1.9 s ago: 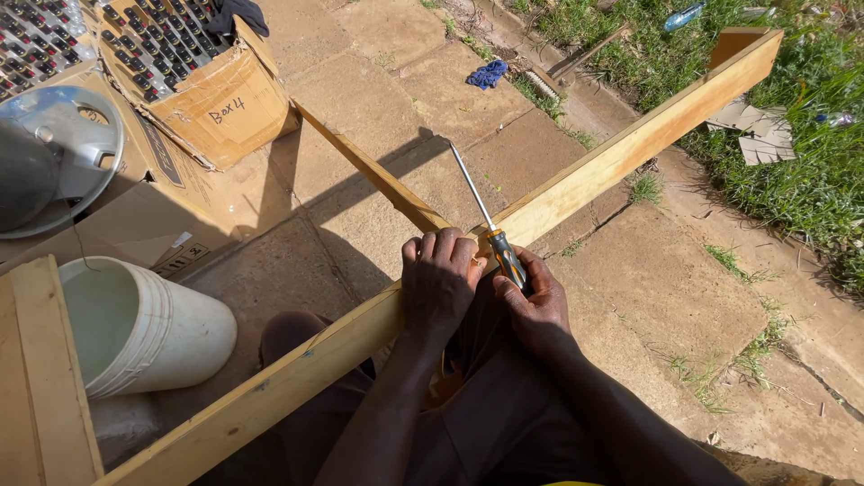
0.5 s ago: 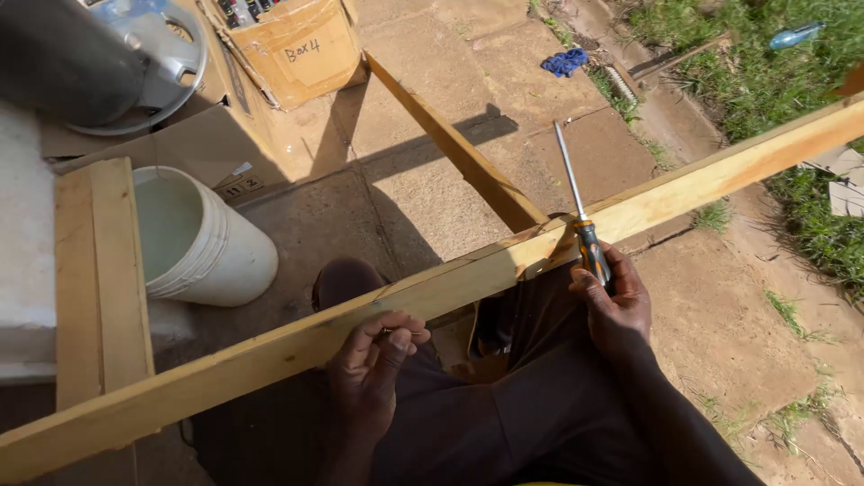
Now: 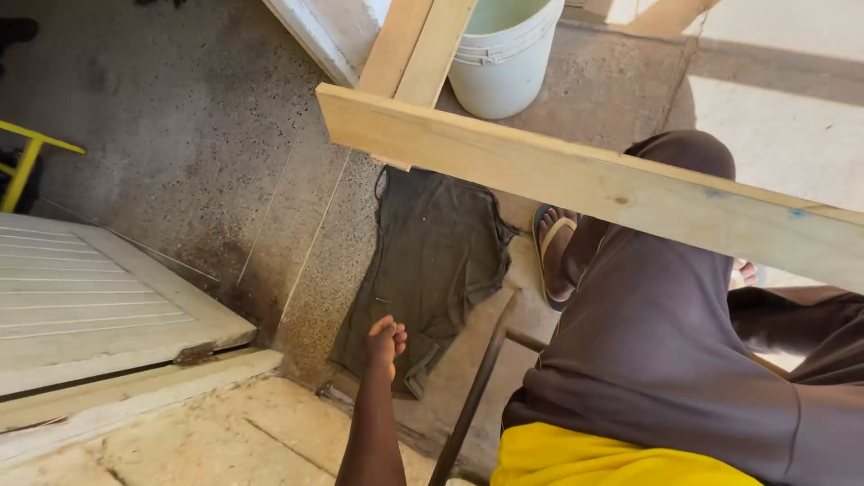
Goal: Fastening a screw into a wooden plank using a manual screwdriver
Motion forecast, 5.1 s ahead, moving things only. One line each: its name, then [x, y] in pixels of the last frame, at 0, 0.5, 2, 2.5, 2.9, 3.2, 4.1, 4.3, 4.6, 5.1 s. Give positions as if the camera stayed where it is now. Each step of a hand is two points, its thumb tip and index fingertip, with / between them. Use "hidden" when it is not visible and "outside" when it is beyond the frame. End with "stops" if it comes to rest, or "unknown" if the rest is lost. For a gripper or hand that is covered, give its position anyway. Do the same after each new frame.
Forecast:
long wooden plank with end block: [725, 318] [676, 263] outside outside outside outside outside outside outside outside
left hand: [393, 318]/[392, 311] [394, 322]/[391, 319] outside outside outside outside outside outside outside outside

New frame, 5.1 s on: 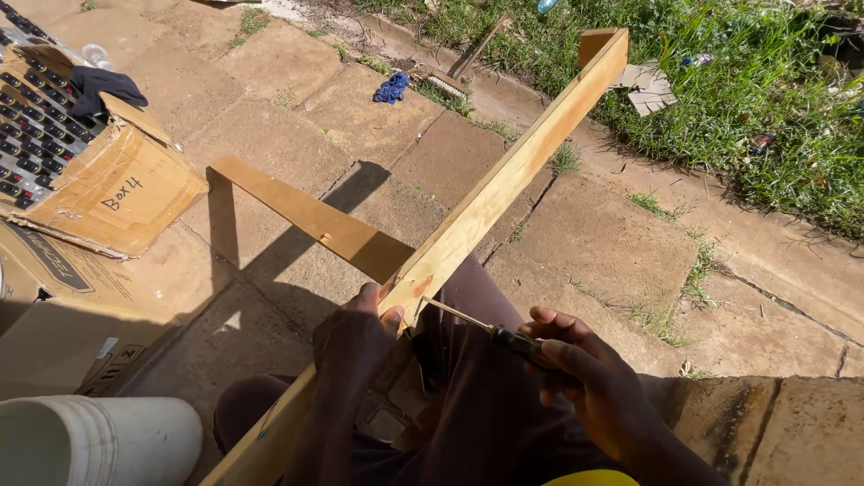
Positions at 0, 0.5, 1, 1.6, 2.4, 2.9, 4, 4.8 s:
screwdriver with black and orange handle: [494, 331] [502, 348] [495, 348] [492, 343] [567, 303] [524, 227] [551, 233] [482, 184]
long wooden plank with end block: [421, 277] [423, 280] [415, 284] [409, 281] [418, 283] [442, 282] [485, 271] [404, 361]
shorter wooden plank: [311, 216] [312, 208] [302, 225] [299, 210] [312, 213] [326, 218] [282, 147] [287, 114]
left hand: [392, 311]/[374, 298] [398, 310]/[382, 291] [395, 313]/[377, 299] [396, 314]/[380, 298] [399, 322]/[384, 304] [349, 230]/[343, 260] [339, 221]/[327, 220] [374, 255]/[333, 246]
right hand: [545, 352]/[525, 322] [535, 395]/[527, 368] [562, 356]/[535, 388] [535, 387]/[527, 354] [554, 338]/[561, 335] [495, 226]/[511, 251] [508, 253]/[506, 254] [441, 249]/[459, 231]

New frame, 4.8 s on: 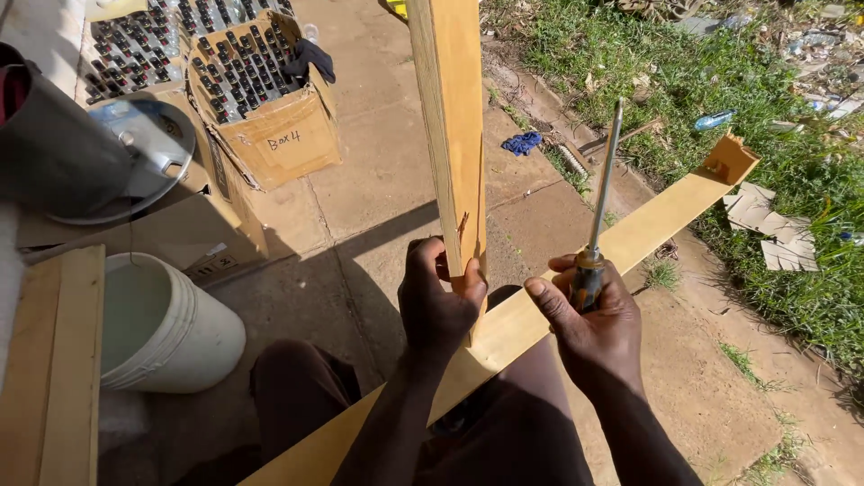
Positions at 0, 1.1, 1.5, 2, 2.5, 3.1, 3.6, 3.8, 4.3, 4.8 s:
screwdriver with black and orange handle: [593, 248] [563, 119] [506, 131] [625, 83] [628, 70] [592, 58] [625, 47] [600, 61] [562, 69] [628, 46]
shorter wooden plank: [454, 135] [490, 119] [501, 84] [522, 95] [498, 109] [507, 83] [493, 107] [515, 90] [489, 96] [526, 85]
left hand: [470, 272]/[442, 250] [495, 258]/[469, 236] [510, 270]/[468, 215] [504, 235]/[477, 216] [470, 221]/[409, 156] [514, 249]/[463, 177] [501, 209]/[458, 189] [520, 214]/[468, 152] [505, 205]/[470, 155] [513, 195]/[470, 152]
right hand: [533, 290]/[553, 281] [507, 173]/[530, 138] [489, 187]/[523, 145] [548, 135]/[558, 109] [539, 151]/[563, 104] [526, 152]/[561, 111] [524, 129]/[549, 90] [504, 143]/[559, 99] [468, 154]/[517, 76] [550, 109]/[568, 84]

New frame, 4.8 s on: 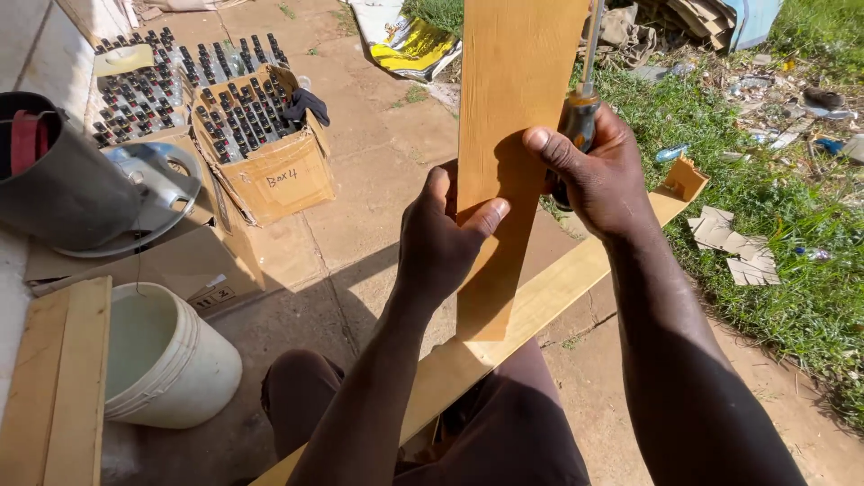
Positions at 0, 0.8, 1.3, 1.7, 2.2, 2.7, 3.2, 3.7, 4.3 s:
screwdriver with black and orange handle: [586, 92] [585, 97] [617, 87] [563, 99] [591, 89] [636, 72] [592, 90] [565, 121] [599, 104]
shorter wooden plank: [510, 121] [504, 121] [527, 129] [523, 110] [499, 118] [539, 119] [528, 110] [513, 119] [514, 130]
left hand: [503, 207]/[466, 175] [509, 209]/[484, 175] [526, 212]/[462, 147] [527, 214]/[490, 162] [514, 214]/[488, 184] [521, 212]/[462, 160] [531, 217]/[475, 165] [515, 227]/[475, 177] [512, 210]/[483, 180]
right hand: [530, 139]/[543, 121] [536, 133]/[552, 131] [551, 154]/[568, 127] [500, 160]/[541, 99] [521, 135]/[553, 109] [577, 127]/[592, 120] [514, 148]/[549, 101] [486, 158]/[542, 114] [519, 139]/[556, 112]

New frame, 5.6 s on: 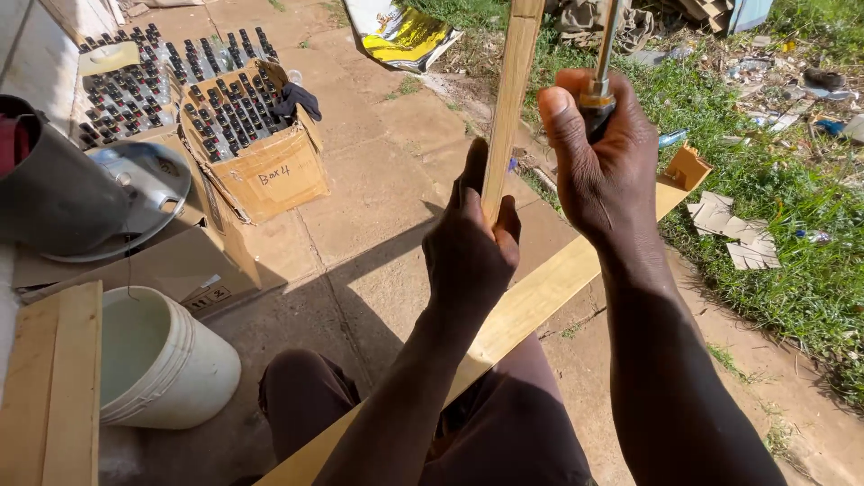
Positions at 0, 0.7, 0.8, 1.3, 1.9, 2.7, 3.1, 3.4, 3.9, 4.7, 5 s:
screwdriver with black and orange handle: [598, 89] [609, 103] [562, 118] [565, 115] [579, 122] [607, 104] [607, 91] [635, 95] [598, 86] [624, 110] [532, 131]
shorter wooden plank: [506, 119] [501, 106] [498, 103] [487, 121] [489, 124] [502, 118] [530, 106] [519, 113] [509, 113] [512, 117] [499, 110]
left hand: [506, 214]/[482, 166] [508, 226]/[494, 195] [513, 222]/[480, 179] [491, 219]/[452, 193] [491, 217]/[435, 160] [504, 207]/[471, 172] [530, 217]/[470, 150] [513, 221]/[491, 175] [510, 204]/[450, 146] [514, 195]/[483, 183] [511, 211]/[476, 173]
right hand: [543, 103]/[549, 98] [531, 127]/[547, 123] [482, 149]/[524, 111] [517, 132]/[526, 112] [527, 157]/[534, 128] [537, 115]/[557, 99] [534, 138]/[565, 80] [553, 110]/[580, 95] [547, 128]/[564, 75] [516, 127]/[578, 99] [470, 167]/[515, 126]

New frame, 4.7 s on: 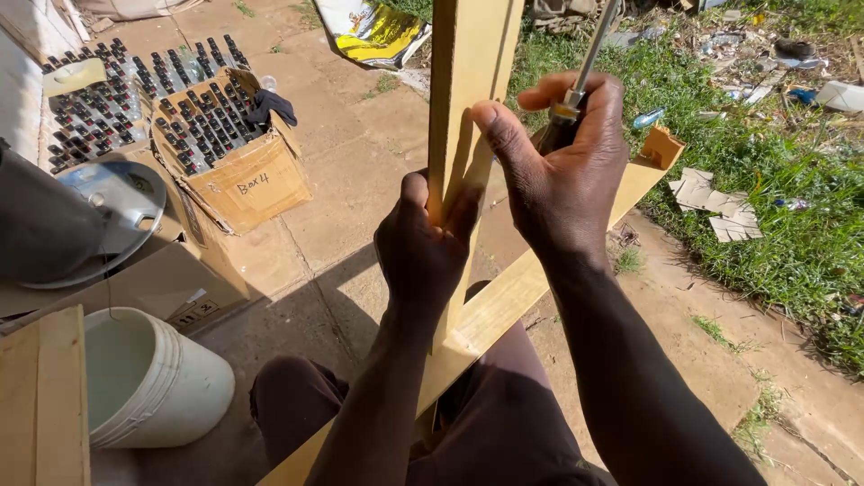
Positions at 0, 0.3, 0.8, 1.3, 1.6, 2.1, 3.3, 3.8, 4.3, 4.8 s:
screwdriver with black and orange handle: [572, 101] [487, 128] [562, 112] [523, 197] [530, 108] [572, 95] [495, 113] [563, 86] [546, 169] [519, 187]
shorter wooden plank: [466, 115] [453, 108] [469, 109] [490, 108] [452, 104] [488, 104] [460, 91] [482, 88] [512, 89] [501, 107]
left hand: [477, 193]/[445, 183] [475, 210]/[436, 173] [483, 220]/[454, 206] [472, 221]/[405, 160] [463, 204]/[443, 201] [482, 205]/[423, 145] [492, 208]/[443, 162] [479, 204]/[455, 160] [489, 221]/[465, 197] [516, 255]/[446, 142]
right hand: [467, 125]/[528, 93] [427, 169]/[470, 124] [491, 131]/[520, 105] [488, 156]/[501, 113] [444, 142]/[507, 73] [515, 117]/[535, 98] [427, 132]/[485, 79] [512, 69]/[531, 70] [551, 76]/[543, 60] [524, 52]/[493, 48]

